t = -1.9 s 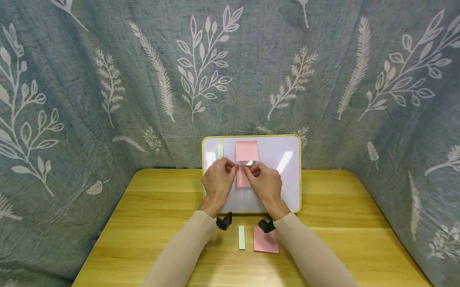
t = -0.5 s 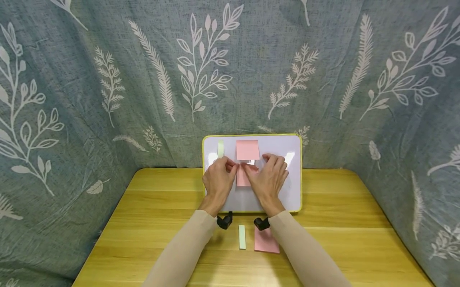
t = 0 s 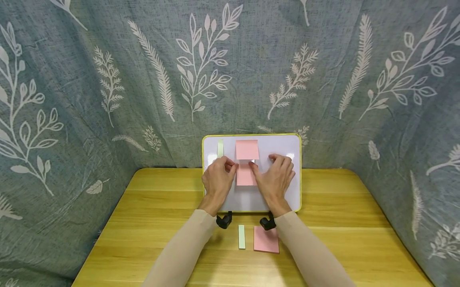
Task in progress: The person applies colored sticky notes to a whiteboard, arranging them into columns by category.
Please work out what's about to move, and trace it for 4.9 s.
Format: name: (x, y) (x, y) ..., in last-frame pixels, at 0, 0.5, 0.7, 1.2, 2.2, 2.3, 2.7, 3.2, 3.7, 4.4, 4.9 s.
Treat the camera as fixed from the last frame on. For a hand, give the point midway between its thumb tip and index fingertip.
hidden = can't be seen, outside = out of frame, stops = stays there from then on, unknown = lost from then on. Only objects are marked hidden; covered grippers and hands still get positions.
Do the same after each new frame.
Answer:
left hand: (240, 164) (240, 164) (240, 164) (240, 165) (248, 189) (249, 193) (256, 214) (263, 232) (263, 239) stops
right hand: (264, 159) (272, 160) (272, 160) (272, 160) (274, 183) (274, 186) (275, 201) (274, 218) (270, 236) (269, 239) (273, 236)

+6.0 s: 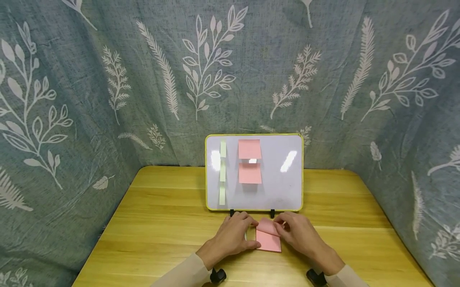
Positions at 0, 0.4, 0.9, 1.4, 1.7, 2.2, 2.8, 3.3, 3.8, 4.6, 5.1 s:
pink square sticky note: (267, 227) (269, 223) (269, 220) (269, 219) (270, 217) (277, 209) (278, 206) (270, 206) (263, 210) (259, 210) (259, 210)
left hand: (263, 231) (263, 231) (262, 230) (263, 235) (263, 235) (263, 235) (263, 234) (259, 208) (262, 208) (256, 208) (256, 209)
right hand: (278, 222) (279, 218) (281, 215) (280, 213) (281, 211) (288, 205) (289, 204) (282, 204) (275, 209) (272, 207) (269, 211)

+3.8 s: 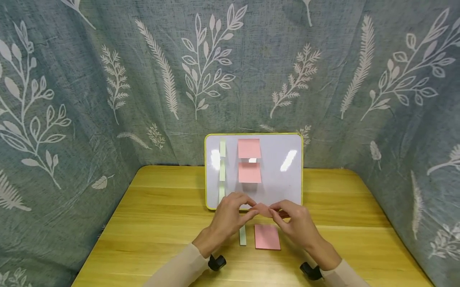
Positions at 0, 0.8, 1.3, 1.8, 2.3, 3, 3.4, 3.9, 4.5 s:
pink square sticky note: (262, 210) (258, 209) (258, 209) (257, 208) (258, 202) (249, 196) stops
left hand: (261, 207) (256, 208) (256, 209) (254, 208) (247, 199) (241, 189) (243, 185) stops
right hand: (274, 209) (272, 206) (269, 210) (271, 207) (273, 201) (263, 195) stops

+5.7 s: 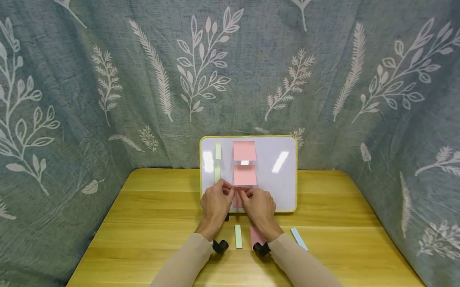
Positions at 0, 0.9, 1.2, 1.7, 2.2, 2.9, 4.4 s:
left hand: (239, 187) (239, 186) (239, 187) (239, 187) (239, 187) (238, 187) (255, 211)
right hand: (245, 194) (251, 190) (254, 184) (259, 177) (263, 177) (274, 176) (294, 220)

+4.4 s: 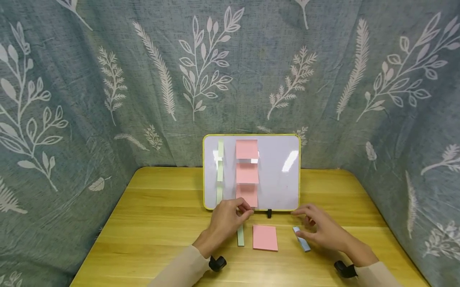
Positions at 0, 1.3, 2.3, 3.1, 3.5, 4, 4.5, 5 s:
narrow blue sticky note pad: (302, 239) (293, 236) stops
left hand: (256, 210) (281, 226) (291, 232) (293, 231) (295, 232) stops
right hand: (296, 219) (293, 232) (295, 234) (298, 229) (299, 226) (300, 225) (298, 223) (303, 217)

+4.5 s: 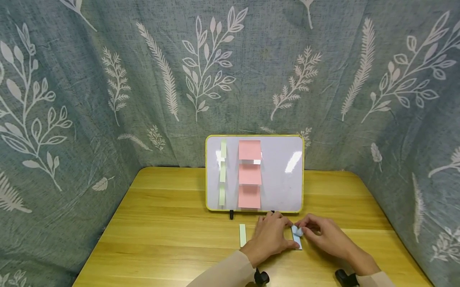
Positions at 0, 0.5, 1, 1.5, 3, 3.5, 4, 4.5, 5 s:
blue sticky note strip: (298, 231) (300, 228) (301, 224) (303, 222) (302, 202) (297, 198) (289, 193) (288, 190) (287, 183)
left hand: (300, 232) (300, 232) (301, 232) (302, 231) (301, 229) (293, 203) (292, 191) (289, 188) (288, 179)
right hand: (302, 224) (306, 219) (308, 216) (308, 212) (312, 200) (306, 199) (299, 196) (296, 195) (295, 183)

